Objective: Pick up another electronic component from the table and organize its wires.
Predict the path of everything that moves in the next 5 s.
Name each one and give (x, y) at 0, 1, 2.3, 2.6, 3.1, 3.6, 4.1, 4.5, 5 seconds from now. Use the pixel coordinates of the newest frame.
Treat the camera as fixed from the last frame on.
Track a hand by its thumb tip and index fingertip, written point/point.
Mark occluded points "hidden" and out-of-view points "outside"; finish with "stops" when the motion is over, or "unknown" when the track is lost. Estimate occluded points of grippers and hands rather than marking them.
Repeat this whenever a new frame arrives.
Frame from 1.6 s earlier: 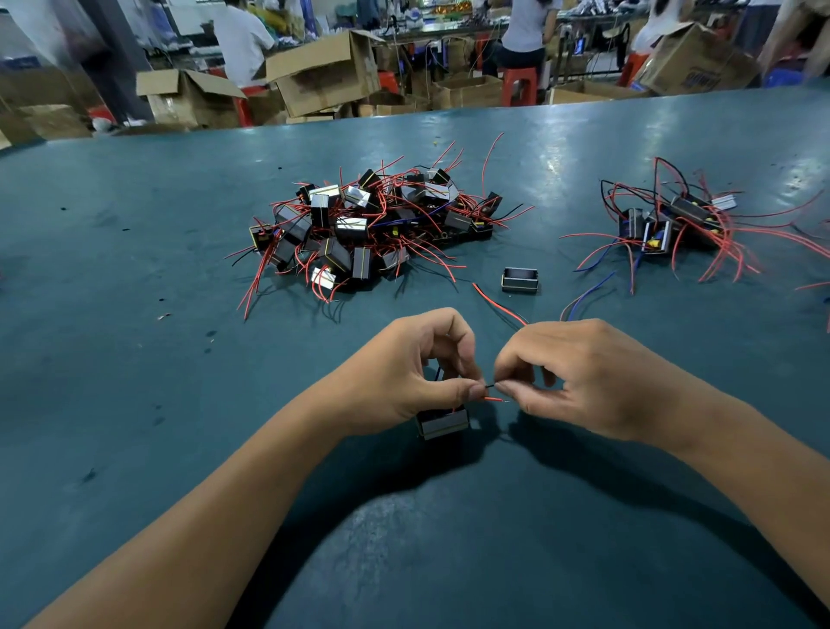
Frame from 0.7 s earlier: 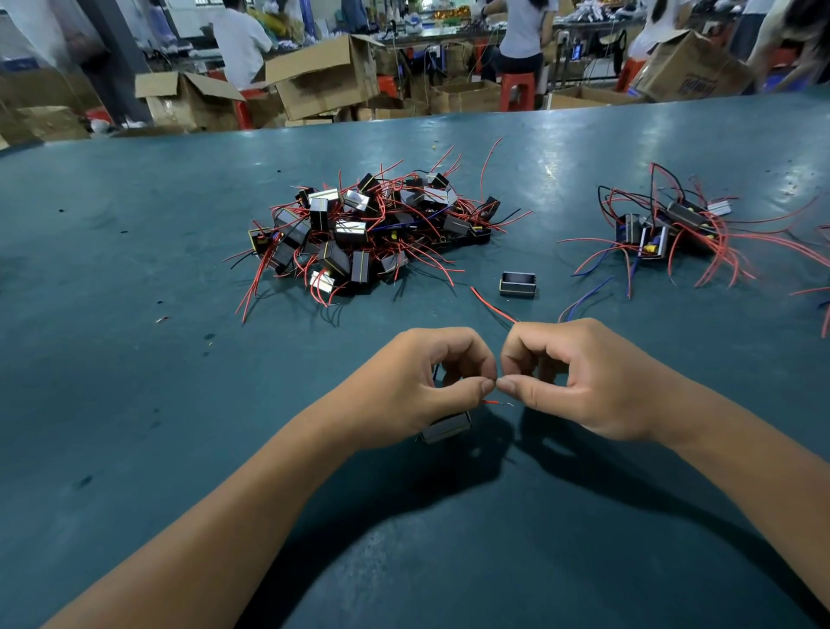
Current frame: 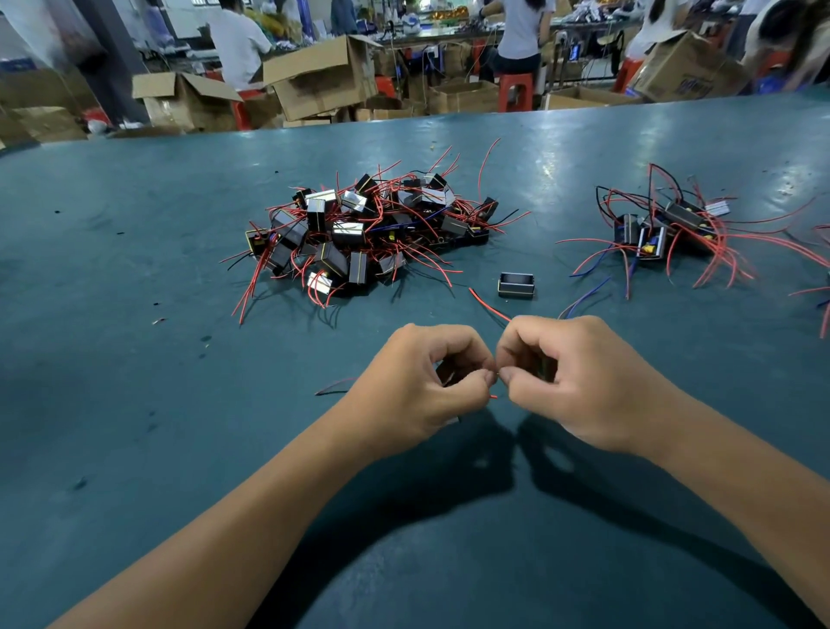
black component with short red and black leads: (449, 418) (436, 420) (450, 384) (432, 409) (433, 411) (445, 375) (429, 411) (441, 377) (430, 409)
left hand: (484, 378)/(485, 388) (487, 374)/(490, 385) (471, 375)/(471, 380) (468, 369)/(471, 382) (480, 370)/(491, 384) (473, 371)/(473, 381) (479, 370)/(486, 384) (477, 378)/(473, 385) (475, 365)/(473, 376)
right hand: (505, 377)/(512, 384) (509, 369)/(511, 374) (496, 379)/(506, 388) (509, 350)/(503, 356) (505, 365)/(505, 373) (496, 388)/(500, 383) (499, 353)/(502, 367) (493, 373)/(504, 386) (502, 369)/(496, 362)

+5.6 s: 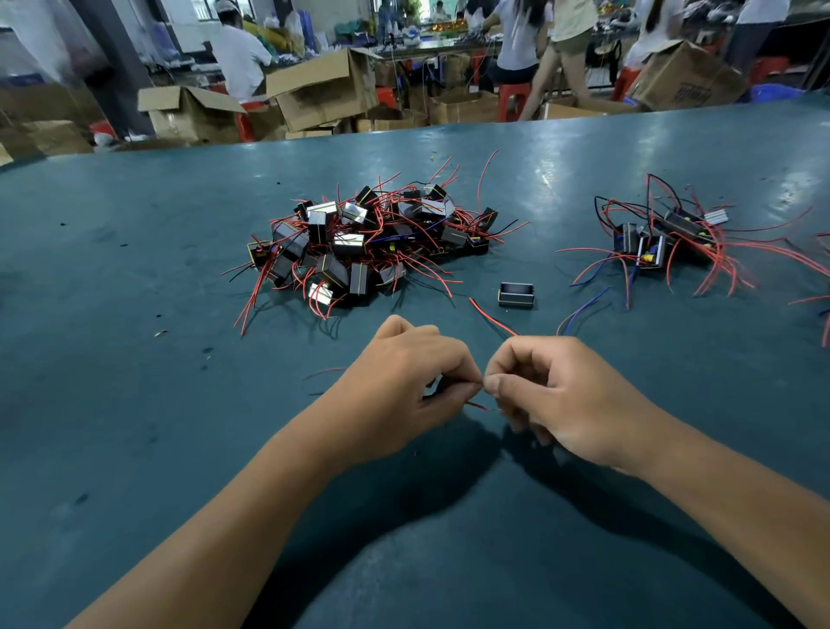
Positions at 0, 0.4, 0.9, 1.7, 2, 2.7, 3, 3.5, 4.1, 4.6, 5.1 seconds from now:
black component with short red and black leads: (434, 385) (428, 378) (408, 426) hidden hidden (403, 418) stops
black component with long red and black leads: hidden (555, 361) (551, 375) (502, 367) (501, 373) (507, 408) (514, 409) (507, 407) (506, 410) (508, 420) (517, 424)
left hand: (471, 381)/(466, 388) (454, 375)/(449, 370) (480, 383)/(458, 368) (495, 379)/(482, 358) (498, 388)/(485, 362) (463, 354)/(461, 359) (467, 379)/(467, 381) (455, 365)/(450, 367) (459, 358)/(459, 362) (488, 370)/(496, 372) (462, 337)/(462, 329)
right hand: (487, 377)/(497, 392) (555, 313)/(550, 306) (532, 391)/(540, 363) (512, 385)/(494, 357) (513, 388)/(497, 362) (500, 416)/(489, 389) (504, 416)/(494, 388) (485, 382)/(490, 381) (474, 353)/(469, 353) (456, 346)/(462, 349) (469, 354)/(472, 356)

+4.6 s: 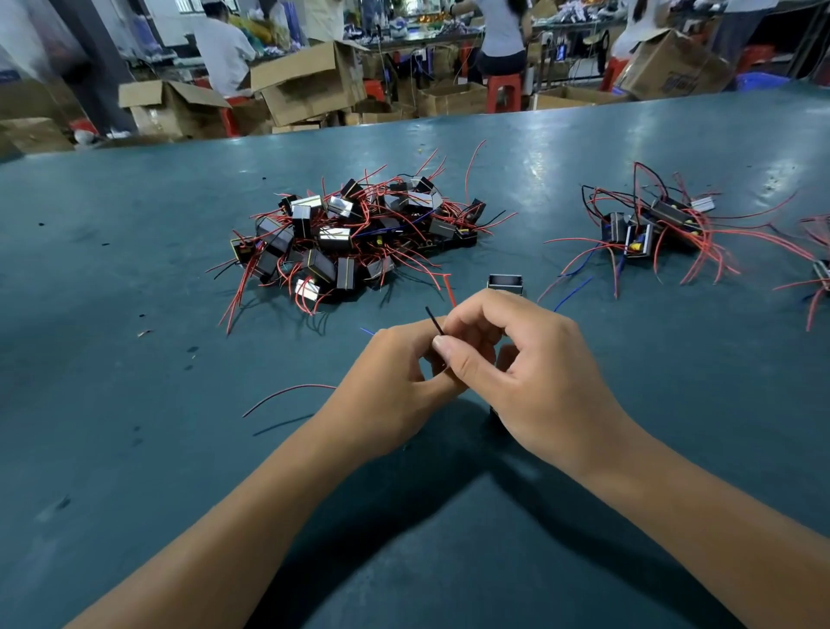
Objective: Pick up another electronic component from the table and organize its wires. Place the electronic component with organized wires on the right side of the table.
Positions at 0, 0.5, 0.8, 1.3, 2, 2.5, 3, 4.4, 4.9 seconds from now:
black component with long red and black leads: (495, 412) (502, 416) (502, 413) (501, 413) (510, 399) (514, 363) (527, 354) (230, 307) (216, 317)
left hand: (475, 363)/(483, 365) (448, 330)/(448, 322) (436, 318)/(439, 326) (395, 293)/(409, 314) (404, 300)/(403, 321) (375, 284)/(369, 311) (353, 280)/(350, 306) (253, 309)/(213, 314) (220, 311)/(180, 310)
right hand: (442, 340)/(448, 342) (455, 347)/(458, 349) (458, 346)/(464, 350) (468, 348)/(477, 358) (490, 418)/(486, 387) (492, 380)/(508, 361) (507, 367)/(519, 356) (314, 268)/(320, 250) (453, 259)/(458, 245)

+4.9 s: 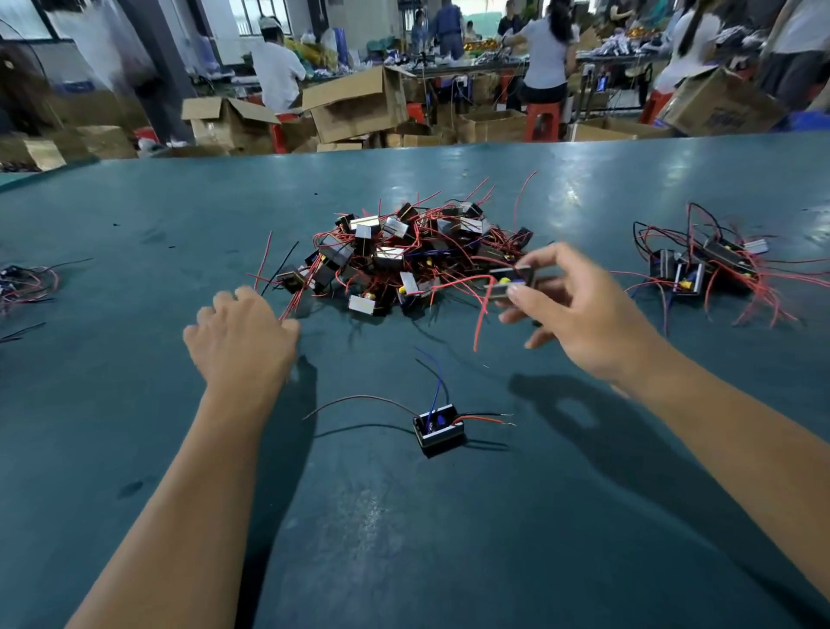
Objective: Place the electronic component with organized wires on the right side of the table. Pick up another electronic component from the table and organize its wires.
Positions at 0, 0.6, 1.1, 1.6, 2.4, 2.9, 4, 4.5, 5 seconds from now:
black component with long red and black leads: (287, 325) (270, 337) stops
black wired component with yellow part: (511, 281) (561, 320) (573, 323) (582, 398) (550, 439) (539, 436) (528, 431) (552, 444) (560, 433)
grey box-shaped component: (412, 300) (447, 338) (402, 321) (410, 325) stops
left hand: (282, 317)/(247, 314) (472, 364)/(466, 357) (370, 313)/(373, 298) (536, 387)/(543, 346) (539, 409)/(529, 420) (530, 408)/(508, 395) (517, 412)/(526, 406) (505, 431)/(523, 431) (444, 375)/(447, 370)
right hand: (511, 287)/(516, 273) (580, 333)/(573, 309) (585, 337)/(589, 317) (566, 375)/(560, 382) (548, 404)/(552, 381) (529, 429)/(502, 357) (524, 435)/(528, 424) (539, 424)/(542, 426) (535, 411)/(542, 417)

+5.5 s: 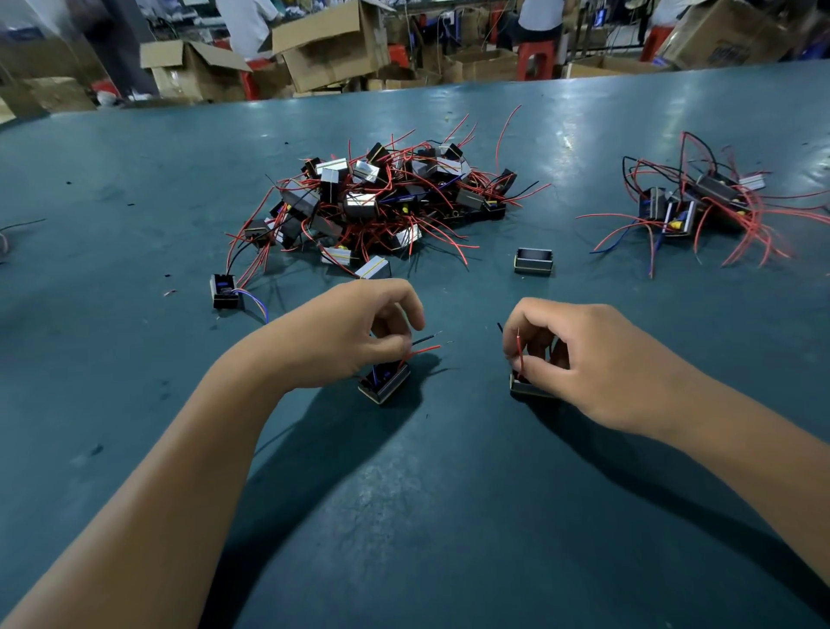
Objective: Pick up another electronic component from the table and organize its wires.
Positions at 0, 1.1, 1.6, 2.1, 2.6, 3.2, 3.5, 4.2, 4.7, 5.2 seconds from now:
black component with short red and black leads: (384, 380) (407, 406) (409, 407) (409, 413) (420, 405) stops
black wired component with yellow part: (532, 383) (526, 384) (545, 374) (543, 384) (528, 382) (513, 392) (507, 382) (525, 364) (522, 362) (519, 358)
left hand: (405, 342)/(419, 335) (451, 363)/(446, 363) (459, 371)/(454, 357) (461, 383)/(459, 380) (460, 366)/(453, 368) (463, 361)/(456, 361) (462, 362)/(454, 360) (461, 357)/(451, 362) (463, 364)/(449, 347) (466, 365)/(459, 345)
right hand: (515, 363)/(516, 358) (481, 375)/(476, 368) (522, 344)/(503, 344) (522, 357)/(513, 358) (489, 352)/(495, 350) (482, 349)/(482, 346) (478, 348)/(480, 354) (478, 354)/(465, 357) (466, 353)/(463, 361) (467, 350)/(470, 362)

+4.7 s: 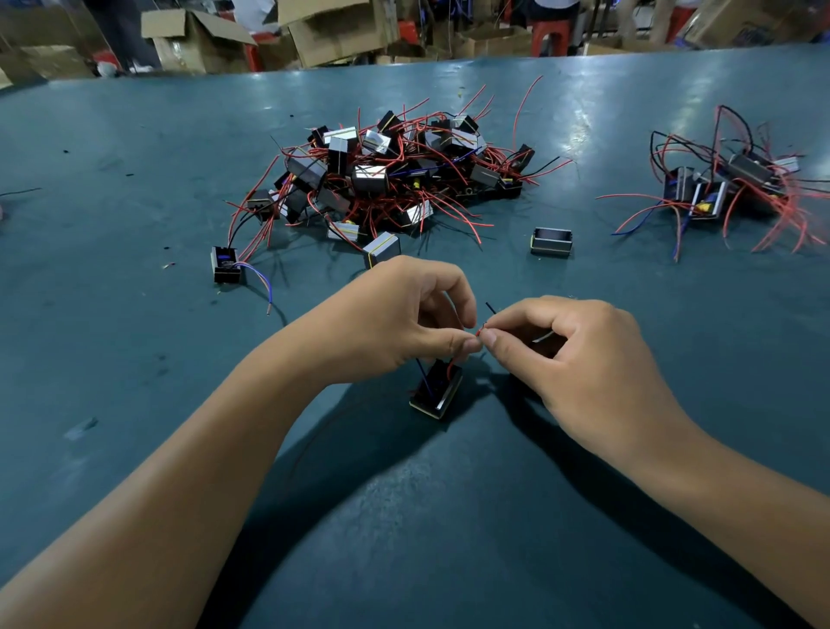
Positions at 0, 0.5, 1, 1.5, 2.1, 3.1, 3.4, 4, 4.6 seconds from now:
black component with short red and black leads: (437, 389) (439, 389) (449, 385) (455, 386) (454, 388) (453, 390) (457, 390) (460, 403) (476, 390)
left hand: (480, 346)/(465, 328) (483, 347)/(476, 326) (478, 330)/(476, 320) (481, 338)/(477, 332) (483, 341)/(468, 320) (476, 338)/(472, 319) (473, 330)/(493, 315) (489, 325)/(485, 323) (486, 328)/(489, 330)
right hand: (484, 334)/(481, 343) (485, 331)/(488, 344) (492, 329)/(498, 345) (497, 332)/(487, 334) (487, 330)/(488, 340) (485, 328)/(490, 342) (485, 332)/(490, 346) (491, 346)/(497, 361) (494, 323)/(499, 339)

